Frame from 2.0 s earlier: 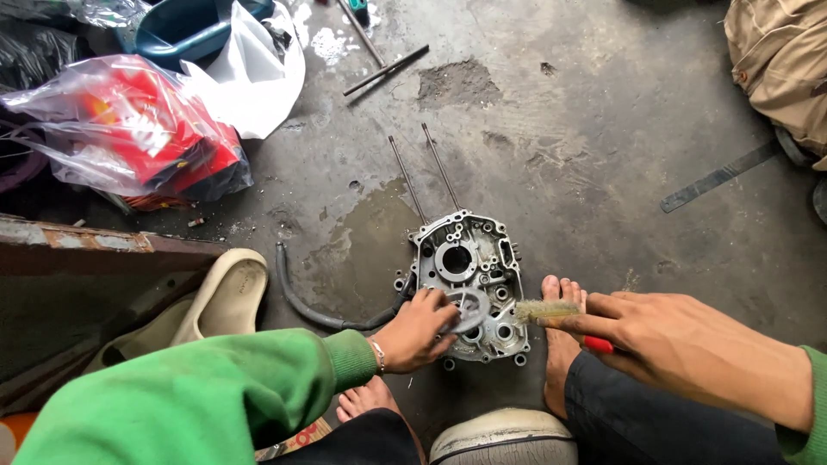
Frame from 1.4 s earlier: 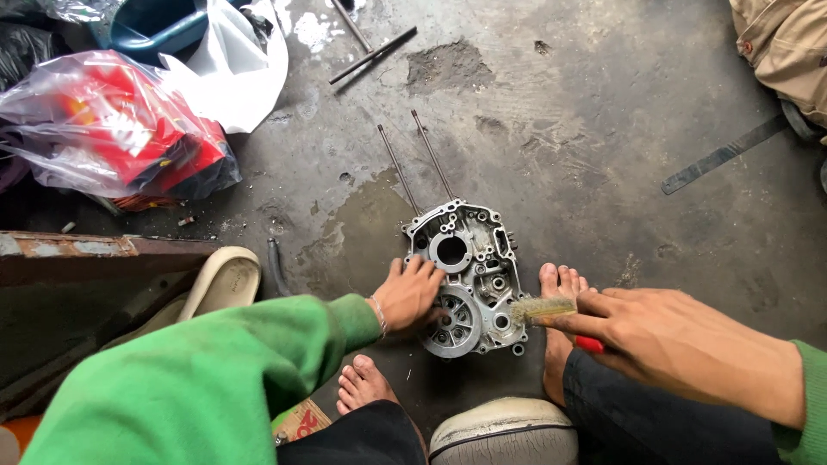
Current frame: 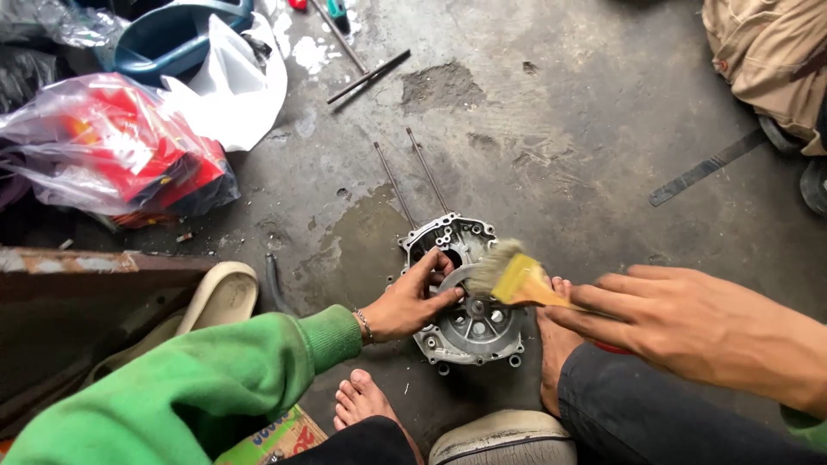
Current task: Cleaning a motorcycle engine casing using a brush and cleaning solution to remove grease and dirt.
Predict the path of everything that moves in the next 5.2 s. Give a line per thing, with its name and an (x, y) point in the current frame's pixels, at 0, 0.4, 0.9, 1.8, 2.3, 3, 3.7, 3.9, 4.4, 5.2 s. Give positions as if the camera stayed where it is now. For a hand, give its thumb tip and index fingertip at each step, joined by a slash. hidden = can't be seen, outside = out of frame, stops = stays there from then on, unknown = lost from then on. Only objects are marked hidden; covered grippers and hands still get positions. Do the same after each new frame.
wooden paintbrush with red tip: (535, 288) (532, 282) (545, 298) (534, 287) (544, 274) (546, 324) (537, 310) (557, 284) (516, 281) (512, 359)
round toothed metal clutch hub: (478, 309) (477, 306) (463, 273) (469, 269) (477, 273) (479, 275) (475, 280) (468, 288) (477, 299) (475, 291)
left hand: (460, 290)/(448, 280) (456, 290)/(444, 280) (444, 267)/(426, 261) (451, 268)/(433, 267) (458, 273)/(441, 272) (455, 264)/(436, 260) (453, 267)/(438, 264) (451, 264)/(439, 259) (465, 310)/(472, 255) (420, 232)/(466, 252)
right hand: (630, 333)/(547, 312) (623, 327)/(547, 299) (595, 342)/(554, 294) (572, 327)/(540, 282) (567, 292)/(556, 266) (650, 377)/(564, 345) (648, 363)/(552, 337) (631, 341)/(572, 298) (590, 337)/(527, 304) (595, 422)/(536, 388)

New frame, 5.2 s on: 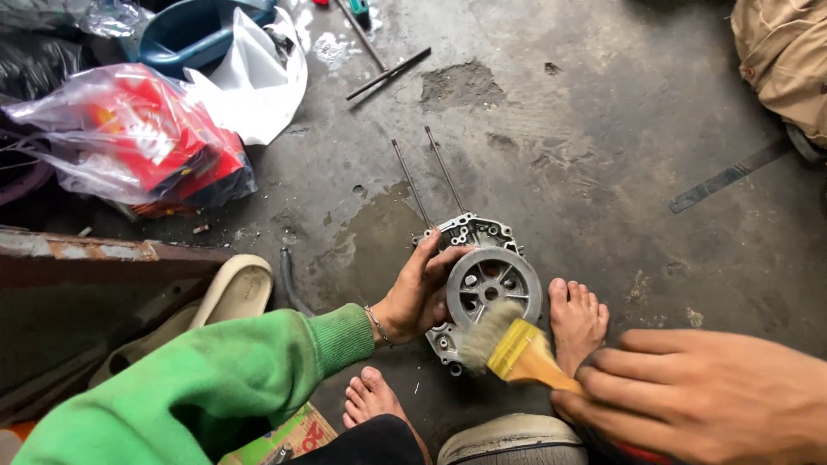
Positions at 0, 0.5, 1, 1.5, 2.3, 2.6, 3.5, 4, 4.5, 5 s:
wooden paintbrush with red tip: (535, 362) (525, 365) (562, 317) (568, 358) (545, 358) (535, 371) (528, 350) (540, 335) (544, 324) (654, 269)
round toothed metal clutch hub: (494, 292) (497, 303) (490, 309) (485, 297) (482, 307) (488, 312) (487, 315) (480, 313) (466, 308) (473, 303)
left hand: (439, 231)/(484, 253) (445, 238)/(488, 268) (444, 240)/(484, 266) (446, 246)/(470, 263) (465, 269)/(479, 273) (472, 268)/(483, 278) (453, 257)/(478, 275) (455, 285)/(467, 278) (442, 253)/(478, 274) (479, 359)/(481, 239)
right hand: (621, 428)/(560, 392) (616, 426)/(557, 399) (651, 364)/(588, 328) (625, 409)/(577, 356) (652, 428)/(575, 395) (645, 412)/(564, 394) (611, 409)/(542, 375) (616, 387)/(561, 340) (612, 363)/(574, 317) (700, 252)/(671, 248)

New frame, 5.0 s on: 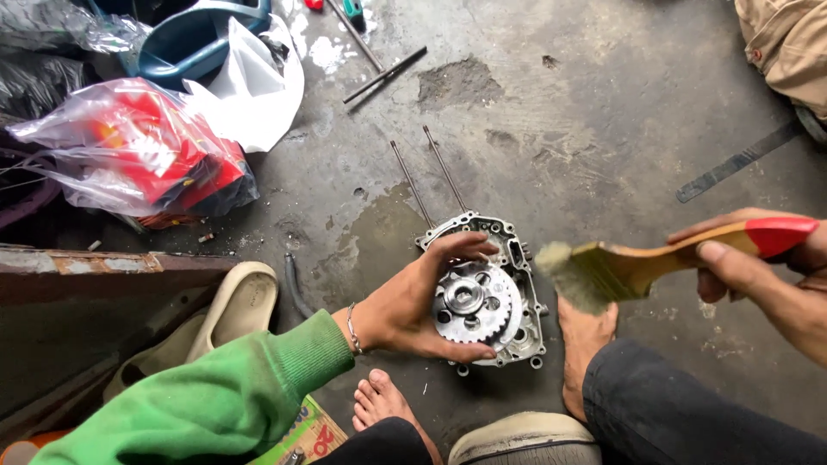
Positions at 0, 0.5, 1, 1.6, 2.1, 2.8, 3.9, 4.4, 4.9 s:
wooden paintbrush with red tip: (659, 262) (573, 307) (541, 313) (517, 332) (527, 342) (474, 306) (496, 315) (502, 305) (507, 350)
round toothed metal clutch hub: (474, 302) (455, 326) (446, 315) (441, 318) (443, 320) (443, 323) (460, 321) stops
left hand: (482, 358)/(480, 237) (464, 364)/(481, 309) (444, 292)/(443, 269) (410, 337)/(409, 341) (416, 359)/(415, 355) (411, 364)/(417, 358) (445, 345)/(451, 331) (442, 360)/(447, 340) (441, 362)/(447, 341)
right hand: (706, 243)/(676, 240) (596, 326)/(575, 300) (571, 341)/(541, 309) (560, 366)/(521, 335) (566, 366)/(535, 342) (537, 325)/(485, 310) (532, 334)/(505, 305) (533, 320)/(517, 297) (536, 350)/(517, 328)

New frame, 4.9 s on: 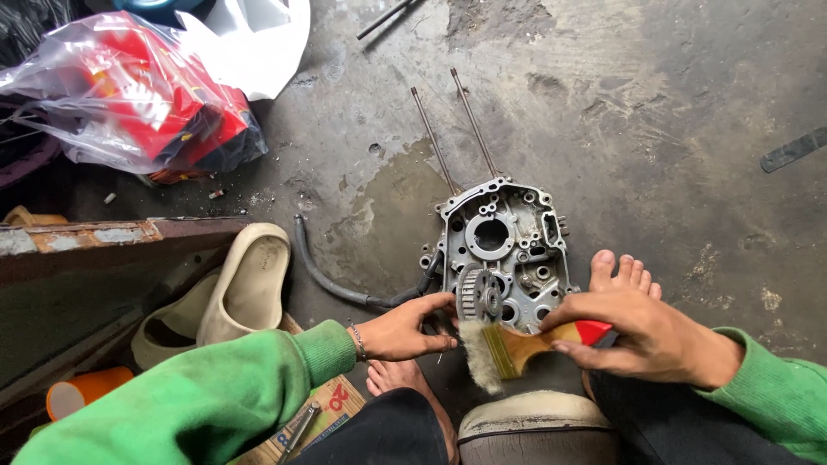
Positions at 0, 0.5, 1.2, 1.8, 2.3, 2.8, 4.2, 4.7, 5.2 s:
wooden paintbrush with red tip: (530, 346) (544, 329) (525, 284) (536, 287) (541, 290) (526, 302) (535, 276) (562, 273) (552, 257)
round toothed metal clutch hub: (479, 297) (471, 309) (462, 306) (463, 305) (459, 307) (460, 308) (467, 303) (470, 292) (469, 271)
left hand: (455, 343)/(464, 320) (456, 341)/(465, 318) (445, 327)/(446, 309) (445, 324)/(445, 311) (444, 326)/(436, 328) (440, 329)/(439, 322) (444, 312)/(439, 319) (444, 299)/(446, 308) (444, 282)/(443, 289)
right hand: (563, 351)/(543, 323) (570, 336)/(559, 312) (573, 317)/(535, 291) (579, 323)/(546, 291) (583, 319)/(552, 289) (574, 333)/(539, 306) (569, 297)/(551, 275) (599, 281)/(585, 261) (596, 284)/(579, 254)

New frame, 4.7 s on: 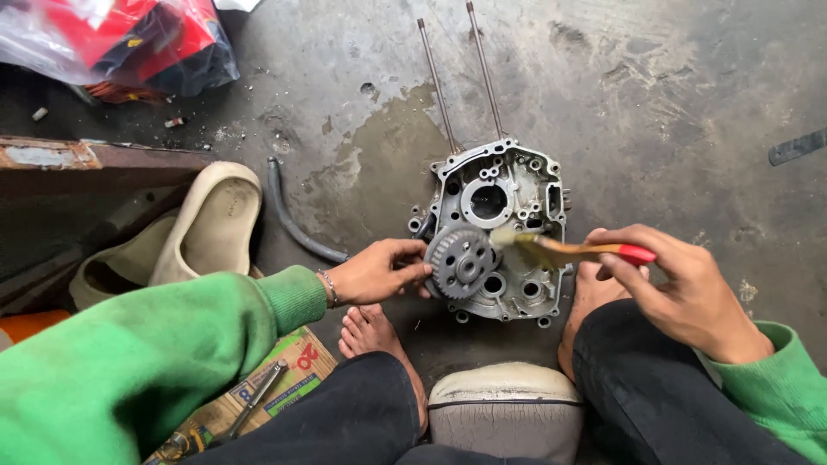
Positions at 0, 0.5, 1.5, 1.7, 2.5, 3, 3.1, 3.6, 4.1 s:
wooden paintbrush with red tip: (566, 251) (559, 233) (590, 256) (583, 276) (562, 257) (566, 258) (562, 254) (587, 257) (563, 241)
round toothed metal clutch hub: (460, 261) (461, 238) (473, 248) stops
left hand: (432, 267)/(433, 276) (433, 248)/(431, 256) (443, 263)/(438, 254) (439, 262)/(433, 257) (439, 265)/(436, 261) (439, 264)/(436, 256) stops
right hand: (605, 262)/(592, 240) (603, 265)/(589, 232) (627, 260)/(631, 251) (615, 275)/(602, 270) (574, 224)/(577, 225) (575, 253)/(583, 246) (567, 255)/(574, 244) (599, 276)/(609, 261) (585, 220)/(603, 214)

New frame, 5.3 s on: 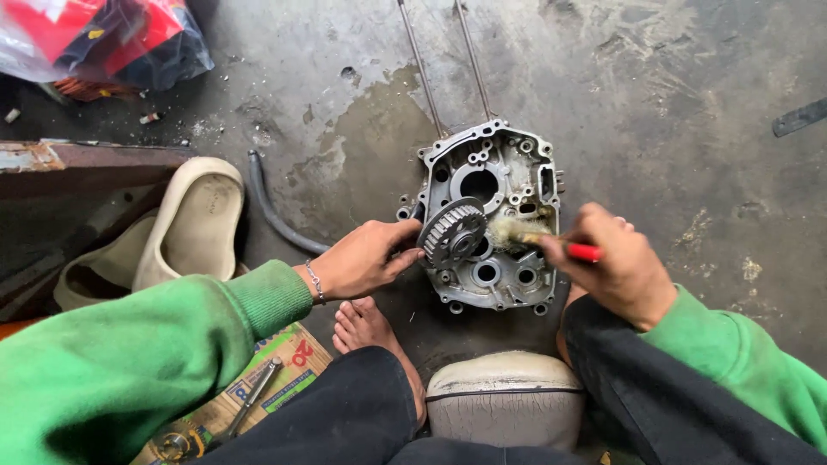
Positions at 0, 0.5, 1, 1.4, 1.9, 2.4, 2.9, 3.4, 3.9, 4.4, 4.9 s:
wooden paintbrush with red tip: (540, 239) (520, 254) (507, 206) (549, 224) (551, 234) (543, 223) (583, 233) (566, 241) (544, 250) (549, 248) (581, 268)
right hand: (549, 244)/(575, 244) (511, 266)/(518, 258) (496, 205)/(514, 211) (550, 190)/(557, 218) (555, 231)/(562, 238) (548, 190)/(571, 217) (604, 203)/(597, 227) (587, 243)/(576, 246) (552, 257)/(552, 255) (556, 253)/(550, 252) (576, 251)/(569, 253)

